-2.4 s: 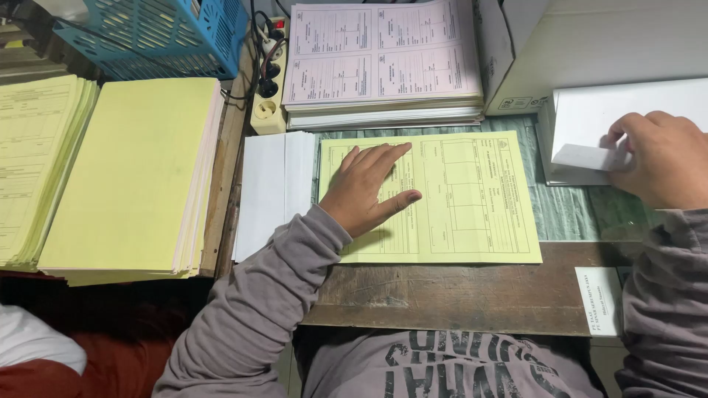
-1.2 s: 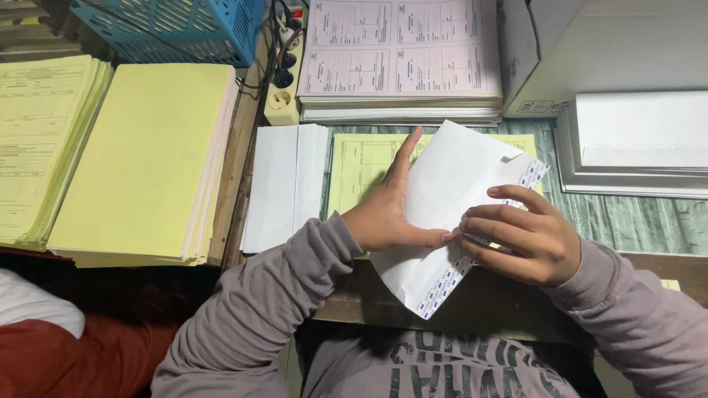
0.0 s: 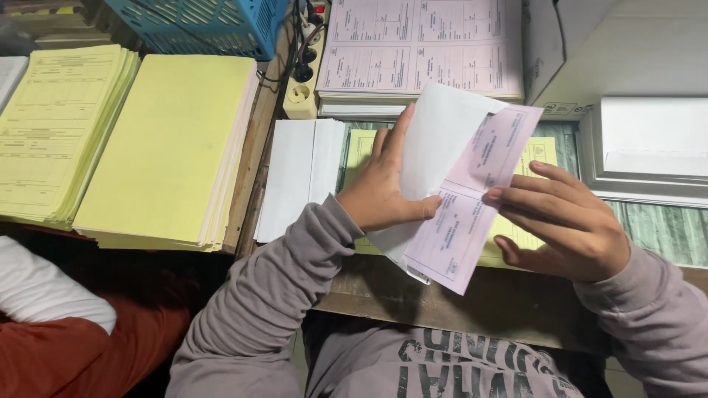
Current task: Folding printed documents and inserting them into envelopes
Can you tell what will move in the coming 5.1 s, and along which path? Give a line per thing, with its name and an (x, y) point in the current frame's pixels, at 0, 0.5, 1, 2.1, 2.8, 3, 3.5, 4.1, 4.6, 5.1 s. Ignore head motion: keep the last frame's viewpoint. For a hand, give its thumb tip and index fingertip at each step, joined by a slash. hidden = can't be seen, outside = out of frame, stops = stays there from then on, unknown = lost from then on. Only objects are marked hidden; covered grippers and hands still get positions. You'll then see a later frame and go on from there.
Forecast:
white envelope: (434, 166) (428, 175) (482, 191) (440, 182) (437, 194) (437, 194) (385, 164) (310, 171) (307, 182) (307, 182)
creased pink printed form: (473, 199) (623, 200) (603, 238) (508, 247) (520, 265) (517, 269) (511, 248) (502, 232) (496, 212) (504, 164)
left hand: (444, 205)/(411, 105) (401, 142)/(406, 102) (451, 191)/(436, 136) (455, 221)/(420, 163) (452, 238)/(426, 158) (449, 247)/(437, 146) (386, 196)/(374, 104) (344, 185)/(286, 128) (371, 167)/(353, 113) (460, 187)/(447, 173)
right hand: (494, 241)/(498, 210) (659, 180)/(604, 157) (527, 197)/(528, 188) (515, 185)/(505, 178) (514, 199)/(477, 194) (510, 204)/(475, 186) (522, 200)/(490, 169) (503, 221)/(487, 172) (513, 204)/(506, 165) (546, 194)/(556, 165)

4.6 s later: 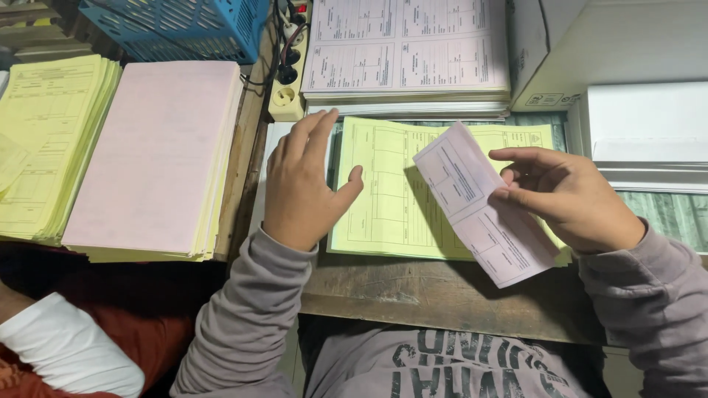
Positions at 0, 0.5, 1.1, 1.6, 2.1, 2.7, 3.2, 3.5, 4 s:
creased pink printed form: (485, 206) (489, 158) (452, 193) (468, 181) (484, 157) (564, 211) (568, 142) (481, 155) (490, 153)
left hand: (356, 167)/(335, 113) (446, 183)/(432, 170) (449, 217)/(452, 190) (466, 244)/(467, 190) (450, 205)/(445, 180) (413, 192)/(398, 153) (448, 283)/(439, 139) (462, 205)/(444, 139) (424, 191)/(418, 151)
right hand: (501, 197)/(493, 158) (531, 186)/(541, 157) (472, 229)/(477, 213) (480, 251)/(476, 219) (506, 214)/(505, 187) (613, 176)/(612, 146) (610, 128)/(638, 131) (564, 194)/(584, 160) (552, 193)/(574, 161)

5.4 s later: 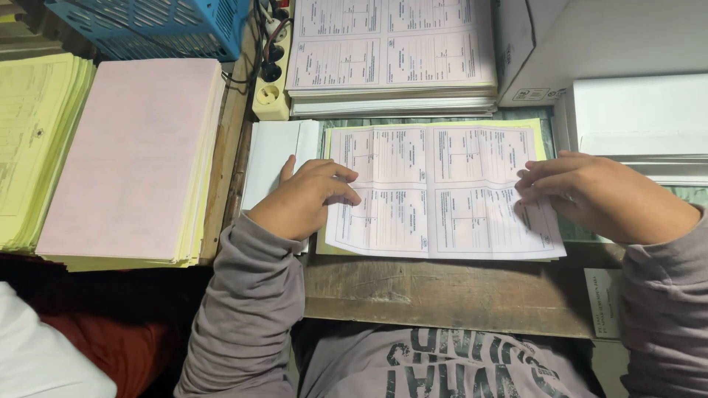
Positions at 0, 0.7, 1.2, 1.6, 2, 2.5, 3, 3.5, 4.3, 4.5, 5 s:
stack of yellow printed forms: (538, 138) (538, 138) (538, 138) (538, 138) (538, 138) (538, 138) (538, 138) (501, 136) (453, 134) stops
left hand: (311, 204)/(357, 207) (442, 229)/(441, 169) (442, 230)/(439, 171) (443, 225)/(422, 161) (423, 193)/(360, 145) (445, 220)/(418, 152) (419, 195)/(360, 143) (397, 168)/(365, 123) (403, 177)/(365, 136) (403, 177)/(366, 137) (404, 178)/(366, 143)
right hand: (540, 199)/(520, 202) (466, 186)/(456, 152) (455, 206)/(443, 160) (444, 210)/(451, 154) (457, 188)/(494, 139) (434, 208)/(445, 149) (466, 186)/(500, 139) (479, 154)/(490, 114) (477, 159)/(489, 124) stops

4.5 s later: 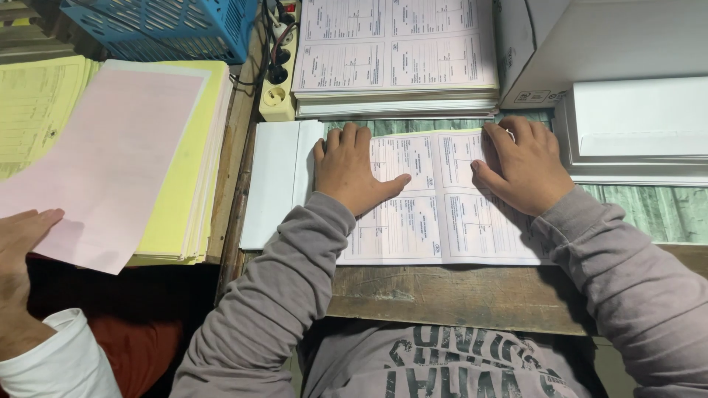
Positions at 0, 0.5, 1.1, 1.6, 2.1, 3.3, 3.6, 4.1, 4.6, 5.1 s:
creased pink printed form: (437, 196) (438, 196) (431, 192) (449, 154) (447, 122) (434, 187) stops
stack of yellow printed forms: (454, 132) (459, 132) (501, 109) (490, 73) (481, 49) hidden hidden hidden hidden hidden
left hand: (406, 177)/(370, 139) (407, 178)/(370, 145) (363, 163)/(361, 146) (356, 141)/(278, 71) (354, 135)/(347, 117) (373, 152)/(330, 107) (437, 208)/(445, 154) (429, 197)/(385, 144) (441, 217)/(421, 155) (425, 198)/(369, 145)
right hand: (477, 161)/(489, 126) (477, 163)/(488, 124) (532, 140)/(610, 62) (555, 124)/(566, 115) (565, 126)/(601, 86) (502, 168)/(522, 112) (441, 204)/(435, 152) (442, 197)/(465, 145) (436, 210)/(442, 150) (447, 196)/(481, 142)

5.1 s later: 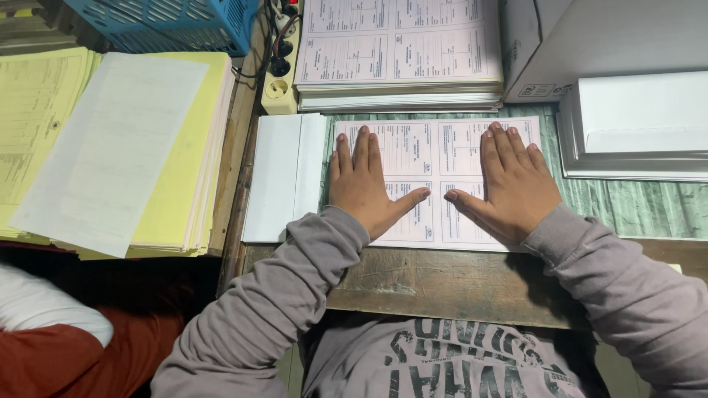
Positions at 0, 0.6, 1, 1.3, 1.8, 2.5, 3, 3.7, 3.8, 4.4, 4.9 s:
white envelope: (648, 113) (648, 113) (648, 113) (648, 113) (655, 114) (542, 147) (445, 187) (436, 187) (437, 188) (415, 179) (414, 166)
left hand: (428, 191)/(372, 139) (439, 229)/(416, 153) (430, 206)/(376, 145) (420, 182)/(371, 139) (431, 193)/(419, 149) (415, 167)/(422, 147) (411, 184)/(417, 142) (440, 210)/(389, 114) (438, 210)/(391, 116) (431, 202)/(384, 114) (436, 194)/(373, 104)
right hand: (450, 190)/(485, 136) (439, 223)/(450, 152) (455, 210)/(480, 146) (466, 186)/(489, 142) (640, 165)/(644, 118) (531, 182)/(545, 171) (476, 210)/(476, 210) (452, 237)/(446, 210) (453, 225)/(447, 208) (457, 223)/(453, 195) (475, 196)/(463, 174)

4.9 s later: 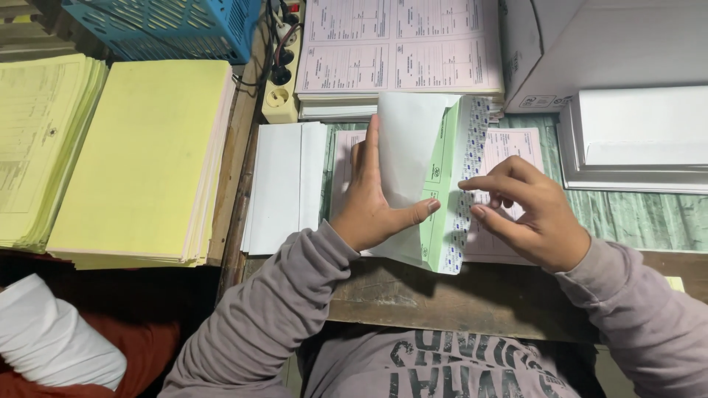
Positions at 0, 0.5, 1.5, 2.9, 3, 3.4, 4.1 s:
white envelope: (415, 179) (413, 156) (409, 164) (398, 143) (391, 140) (405, 149) (433, 187)
folded green printed form: (440, 186) (464, 170) (472, 167) (544, 139) (566, 128) (572, 165) (504, 196)
left hand: (436, 206)/(374, 115) (446, 203)/(360, 105) (371, 144)/(373, 167) (358, 143)/(371, 134) (352, 138)/(365, 124) (354, 141)/(346, 137) (416, 167)/(410, 147)
right hand: (475, 208)/(463, 186) (485, 190)/(491, 192) (490, 194)/(488, 193) (563, 161)/(560, 110) (597, 147)/(552, 123) (628, 149)/(549, 109) (511, 171)/(486, 143)

